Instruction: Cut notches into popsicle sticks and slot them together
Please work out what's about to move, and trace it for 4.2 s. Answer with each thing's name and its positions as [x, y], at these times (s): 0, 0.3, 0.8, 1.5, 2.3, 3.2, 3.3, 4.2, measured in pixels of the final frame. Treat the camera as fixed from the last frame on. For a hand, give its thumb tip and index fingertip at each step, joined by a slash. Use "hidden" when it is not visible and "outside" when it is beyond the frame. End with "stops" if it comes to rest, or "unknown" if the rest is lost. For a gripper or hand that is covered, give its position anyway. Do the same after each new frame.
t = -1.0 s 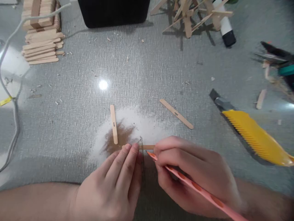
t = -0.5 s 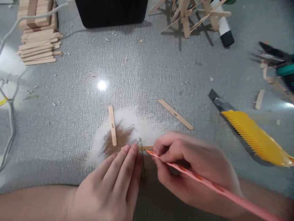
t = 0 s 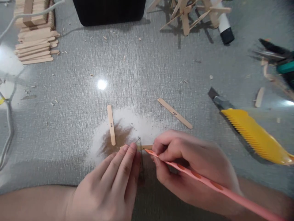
pink pencil with orange spots: [204, 180] [206, 181] [208, 182] [206, 180] [204, 179] [202, 180] [203, 179] [197, 186]
right hand: [156, 155]/[169, 167] [157, 154]/[167, 166] [158, 156]/[169, 167] [157, 155]/[167, 166] [156, 153]/[166, 165] [154, 153]/[167, 167] [155, 153]/[169, 167] [173, 150]/[157, 151]

